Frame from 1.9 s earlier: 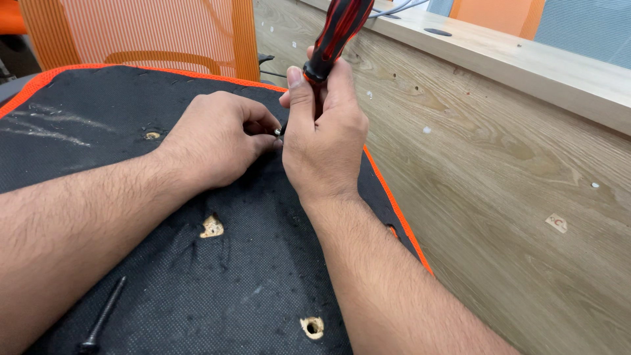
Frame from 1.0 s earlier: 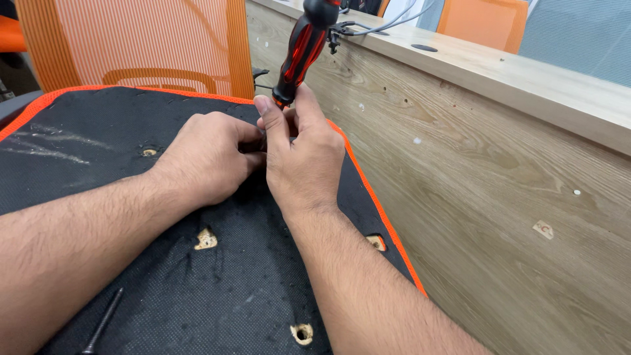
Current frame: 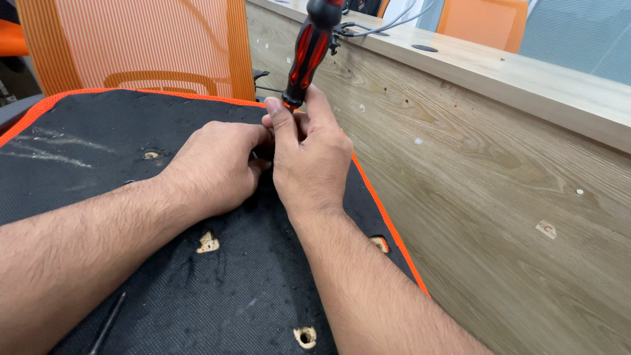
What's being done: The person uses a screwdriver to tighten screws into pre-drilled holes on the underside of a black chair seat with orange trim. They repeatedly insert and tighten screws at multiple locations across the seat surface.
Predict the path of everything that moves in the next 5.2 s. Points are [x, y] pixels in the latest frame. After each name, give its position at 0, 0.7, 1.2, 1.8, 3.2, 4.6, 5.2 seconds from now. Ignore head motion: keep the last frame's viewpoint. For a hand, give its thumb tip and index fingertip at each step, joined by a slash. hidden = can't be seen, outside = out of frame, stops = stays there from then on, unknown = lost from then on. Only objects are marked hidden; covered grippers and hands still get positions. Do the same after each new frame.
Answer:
red and black screwdriver: [295, 94] [338, 93] [301, 93] [293, 93] [298, 90] [282, 88] [288, 80]
left hand: [261, 161]/[268, 151] [266, 150]/[260, 141] [259, 158]/[259, 129] [266, 163]/[270, 142] [271, 157]/[269, 149] stops
right hand: [272, 103]/[287, 85] [312, 93]/[324, 85] [278, 101]/[288, 89] [272, 101]/[285, 85] [270, 104]/[279, 123] [263, 102]/[264, 103] [267, 109]/[274, 120]

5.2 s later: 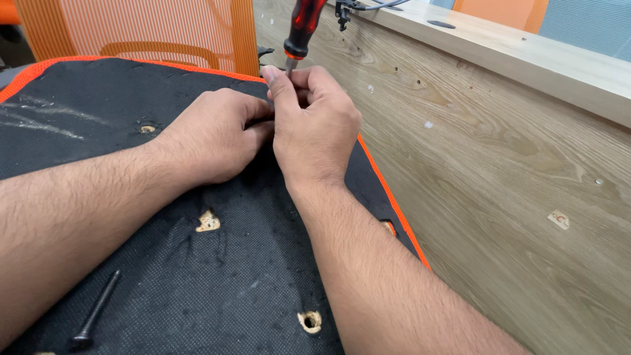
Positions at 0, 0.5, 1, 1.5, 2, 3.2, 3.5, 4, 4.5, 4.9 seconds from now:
red and black screwdriver: [297, 45] [295, 50] [320, 55] [350, 77] [337, 73] [321, 62] [318, 64] [316, 67] [324, 64] [319, 67]
small silver screw: hidden hidden [281, 123] [266, 122] [274, 131] [288, 130] stops
left hand: [273, 124]/[277, 124] [274, 129]/[281, 121] [274, 126]/[275, 116] [258, 118]/[254, 103] [268, 118]/[269, 107] [287, 133]/[284, 121] [285, 136]/[286, 119] [278, 132]/[285, 117] [283, 136]/[285, 120] [282, 137]/[286, 121]
right hand: [273, 77]/[280, 91] [272, 76]/[279, 93] [293, 72]/[291, 85] [319, 86]/[311, 102] [307, 81]/[299, 99] [295, 76]/[294, 92] [292, 79]/[293, 92] [285, 80]/[297, 96] [291, 78]/[300, 105] [287, 81]/[297, 103]

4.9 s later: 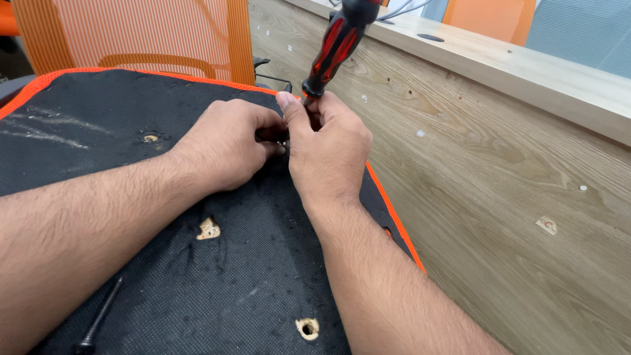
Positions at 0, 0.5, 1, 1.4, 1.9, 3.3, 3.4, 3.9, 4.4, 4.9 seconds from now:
red and black screwdriver: [315, 83] [322, 86] [322, 80] [307, 77] [302, 80] [293, 85] [290, 81] [285, 80] [283, 89] [292, 88]
left hand: [279, 148]/[283, 132] [279, 140]/[283, 138] [286, 137]/[285, 134] [281, 140]/[284, 133] [284, 135]/[282, 134] [275, 147]/[272, 142] [275, 146]/[278, 135] [277, 143]/[275, 136] [273, 142]/[266, 144] [279, 137]/[277, 131]
right hand: [285, 95]/[295, 116] [296, 88]/[301, 103] [296, 77]/[311, 84] [289, 80]/[300, 79] [282, 80]/[306, 83] [272, 96]/[282, 88] [277, 93]/[284, 78] [268, 91]/[286, 82] [260, 94]/[281, 89] [272, 90]/[281, 82]

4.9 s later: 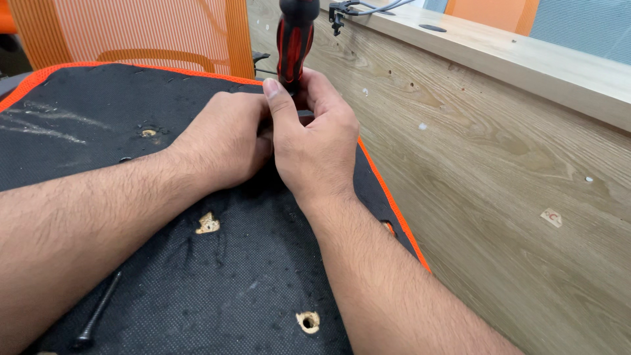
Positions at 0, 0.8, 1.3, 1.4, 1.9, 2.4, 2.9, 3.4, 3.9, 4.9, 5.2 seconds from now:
red and black screwdriver: [289, 79] [300, 78] [297, 80] [295, 78] [295, 78] [294, 79] [286, 72] [293, 77] [275, 69] [290, 80] [291, 83]
left hand: [277, 130]/[275, 124] [279, 124]/[278, 123] [275, 124]/[267, 123] [271, 124]/[268, 125] [274, 130]/[274, 125] [275, 127]/[271, 129] [277, 131]/[277, 122] [276, 134]/[274, 126] [276, 119]/[278, 119] [272, 128]/[267, 130] [269, 130]/[263, 131]
right hand: [268, 81]/[277, 73] [281, 80]/[289, 79] [275, 89]/[296, 93] [273, 83]/[292, 74] [275, 81]/[291, 73] [275, 81]/[299, 81] [276, 84]/[295, 78] [276, 83]/[295, 77] [274, 87]/[288, 66] [268, 83]/[283, 82] [268, 84]/[287, 84]

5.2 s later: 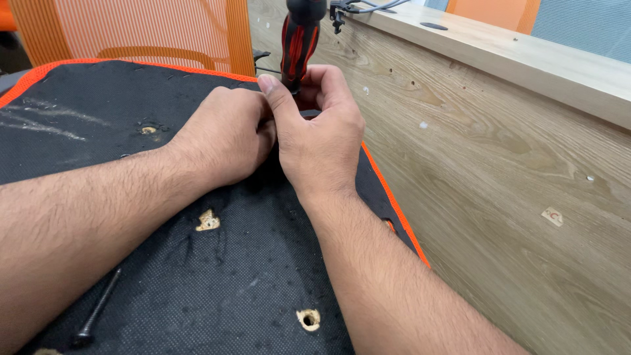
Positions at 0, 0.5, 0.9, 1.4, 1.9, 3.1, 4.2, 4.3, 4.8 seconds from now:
red and black screwdriver: [292, 80] [295, 77] [294, 71] [289, 77] [294, 77] [304, 71] [300, 70] [297, 67] [294, 62]
left hand: [269, 128]/[263, 129] [274, 129]/[276, 125] [276, 126]/[275, 121] [274, 127]/[272, 121] [272, 125]/[268, 129] [276, 120]/[271, 122] [277, 140]/[271, 130] [276, 148]/[269, 133] [276, 152]/[275, 109]
right hand: [269, 81]/[288, 81] [276, 78]/[285, 70] [282, 80]/[292, 65] [272, 83]/[297, 79] [275, 84]/[287, 78] [285, 80]/[293, 79] [283, 97]/[287, 108] [279, 94]/[288, 102] [281, 95]/[288, 102]

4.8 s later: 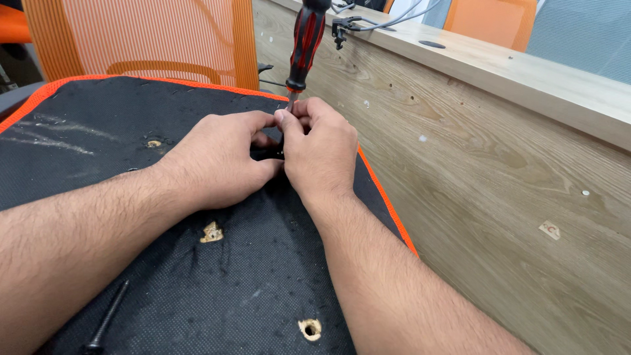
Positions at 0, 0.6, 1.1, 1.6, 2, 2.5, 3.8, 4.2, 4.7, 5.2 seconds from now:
red and black screwdriver: [297, 80] [308, 82] [307, 86] [303, 86] [313, 89] [311, 84] [311, 90] stops
left hand: [279, 165]/[278, 124] [278, 165]/[277, 128] [282, 166]/[275, 125] [282, 167]/[276, 128] [277, 168]/[276, 126] [277, 169]/[277, 126] [280, 170]/[276, 128] [279, 170]/[276, 128] [280, 175]/[276, 136] [280, 175]/[275, 135]
right hand: [284, 111]/[291, 117] [287, 104]/[291, 109] [288, 105]/[286, 107] [288, 111]/[291, 123] [293, 111]/[294, 115] [288, 116]/[296, 113] [292, 113]/[293, 129] [290, 115]/[293, 126] [292, 120]/[298, 130] [291, 122]/[296, 130]

